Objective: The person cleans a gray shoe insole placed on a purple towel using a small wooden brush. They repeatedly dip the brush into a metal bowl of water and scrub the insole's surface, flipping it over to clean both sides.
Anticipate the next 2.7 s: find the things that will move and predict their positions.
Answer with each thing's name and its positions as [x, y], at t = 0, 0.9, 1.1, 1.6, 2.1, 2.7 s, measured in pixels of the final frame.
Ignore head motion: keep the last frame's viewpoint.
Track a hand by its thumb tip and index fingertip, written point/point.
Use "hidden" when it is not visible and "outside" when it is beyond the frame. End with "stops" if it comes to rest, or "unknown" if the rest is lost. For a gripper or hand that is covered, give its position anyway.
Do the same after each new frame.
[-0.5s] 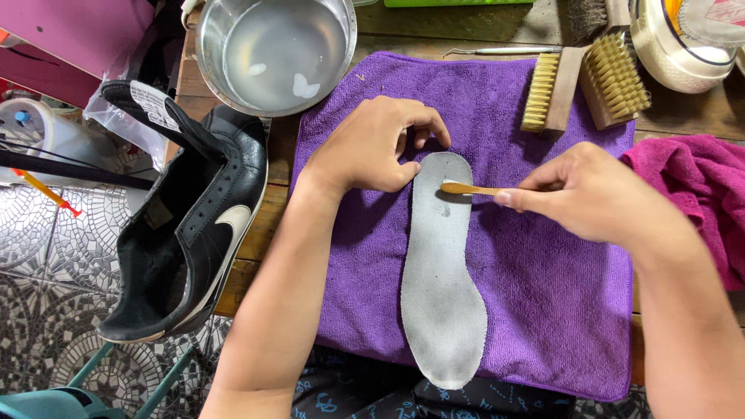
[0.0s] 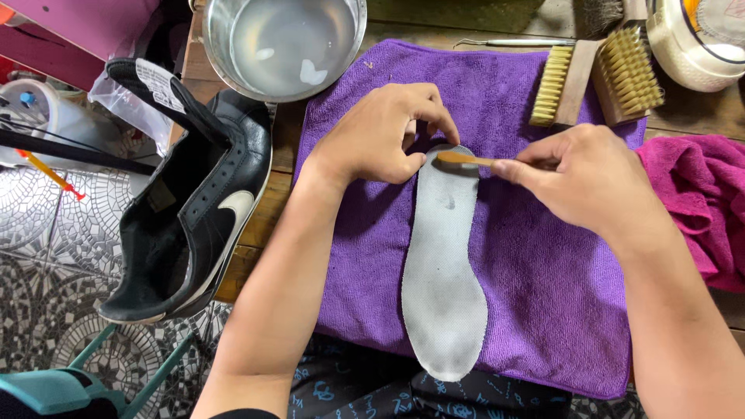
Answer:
small wooden toothbrush: [501, 164] [478, 210] [485, 175] [492, 206] [563, 83] [482, 89]
gray shoe insole: [441, 264] [439, 268] [440, 265] [440, 267] [441, 263] [444, 247]
left hand: [419, 158]/[455, 148] [447, 151]/[450, 152] [446, 147]/[449, 150] [449, 144]/[449, 145] [448, 148]/[457, 148] [455, 136]/[469, 131]
right hand: [492, 176]/[502, 185] [478, 206]/[479, 211] [480, 180]/[485, 182] [495, 211]/[487, 206] [572, 137]/[567, 81] [535, 145]/[606, 33]

